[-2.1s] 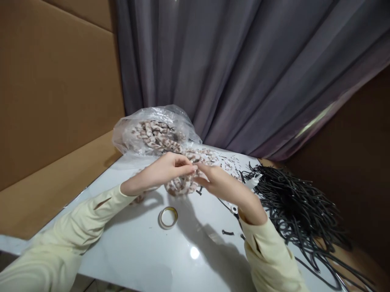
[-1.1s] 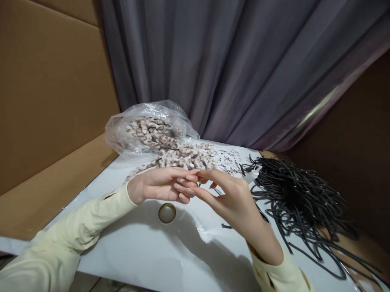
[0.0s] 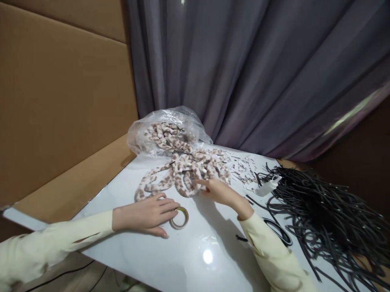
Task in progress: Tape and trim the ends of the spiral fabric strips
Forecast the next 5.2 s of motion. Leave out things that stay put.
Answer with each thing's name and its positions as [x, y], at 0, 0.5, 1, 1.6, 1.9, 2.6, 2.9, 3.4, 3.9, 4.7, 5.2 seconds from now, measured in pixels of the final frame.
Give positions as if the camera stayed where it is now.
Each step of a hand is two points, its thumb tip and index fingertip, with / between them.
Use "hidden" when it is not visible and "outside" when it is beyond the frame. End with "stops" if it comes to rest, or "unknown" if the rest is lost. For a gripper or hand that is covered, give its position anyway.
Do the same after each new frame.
roll of tape: [179, 217] [178, 186] stops
spotted furry fabric strip: hidden hidden [156, 178] [153, 174] [168, 148] [215, 198] [222, 204] [223, 210] [202, 168] [178, 146] hidden
looped spotted furry fabric strip: [186, 180] [200, 171] hidden hidden hidden hidden hidden hidden hidden hidden hidden
left hand: [169, 235]/[177, 217] [175, 195]/[175, 188] [171, 214]/[165, 220] [164, 211]/[161, 219] [168, 201]/[174, 197] [213, 202]/[213, 210] [224, 214]/[217, 218] [221, 217]/[217, 226] [198, 149]/[194, 151] [178, 130]/[181, 131] unknown
right hand: [206, 190]/[196, 184] [214, 169]/[207, 162] [179, 163]/[178, 166] [164, 169]/[163, 171] [180, 146]/[177, 146] [220, 172]/[220, 176] [226, 183]/[224, 184] [229, 191]/[227, 193] [226, 203]/[216, 189] [223, 196]/[215, 190] [222, 196]/[215, 192]

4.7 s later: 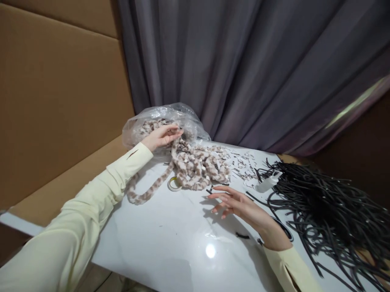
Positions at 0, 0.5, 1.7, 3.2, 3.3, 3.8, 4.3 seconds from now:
black-handled scissors: [275, 221] [275, 221] [275, 221] [275, 221] [275, 221] [275, 221] [271, 240]
spotted furry fabric strip: [148, 195] [148, 195] [191, 213] [191, 204] [196, 207] [173, 205] [171, 204]
right hand: [222, 195]/[213, 188] [220, 194]/[213, 191] [196, 188]/[188, 194] [245, 195]/[230, 192] [234, 205]/[222, 191] [276, 244]/[269, 231] [280, 255]/[280, 252]

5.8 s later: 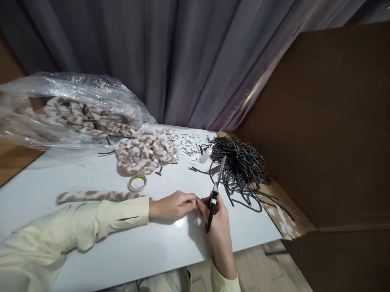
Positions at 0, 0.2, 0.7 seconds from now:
black-handled scissors: [214, 199] [216, 200] [222, 199]
left hand: [197, 205]/[200, 211] [197, 206]/[199, 212] [196, 207]/[192, 216]
right hand: [198, 200]/[207, 203] [200, 200]/[208, 203] [206, 199]/[212, 204]

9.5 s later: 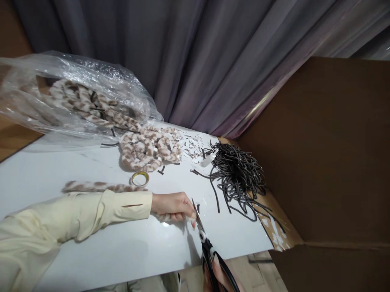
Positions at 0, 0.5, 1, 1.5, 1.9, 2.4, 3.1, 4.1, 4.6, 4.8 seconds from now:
black-handled scissors: hidden hidden hidden [227, 214] [222, 204] stops
spotted furry fabric strip: [119, 188] [119, 188] [118, 187] [119, 187] [117, 189] [121, 192] [121, 196] [142, 205] [152, 202] [152, 201]
left hand: [197, 218]/[195, 229] [199, 218]/[196, 226] [197, 216]/[195, 226] [190, 220]/[206, 212] [184, 213]/[197, 189] [184, 209]/[198, 190] [191, 211]/[197, 185] outside/[180, 260] unknown

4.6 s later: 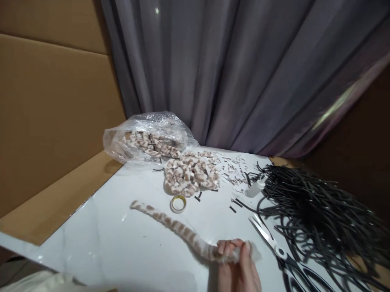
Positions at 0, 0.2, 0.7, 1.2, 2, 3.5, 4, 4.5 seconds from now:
spotted furry fabric strip: [186, 234] [185, 233] [184, 232] [199, 246] [194, 242] [200, 238] [205, 241] [203, 241]
small metal clasp: hidden hidden hidden hidden [220, 213] [208, 207] hidden hidden

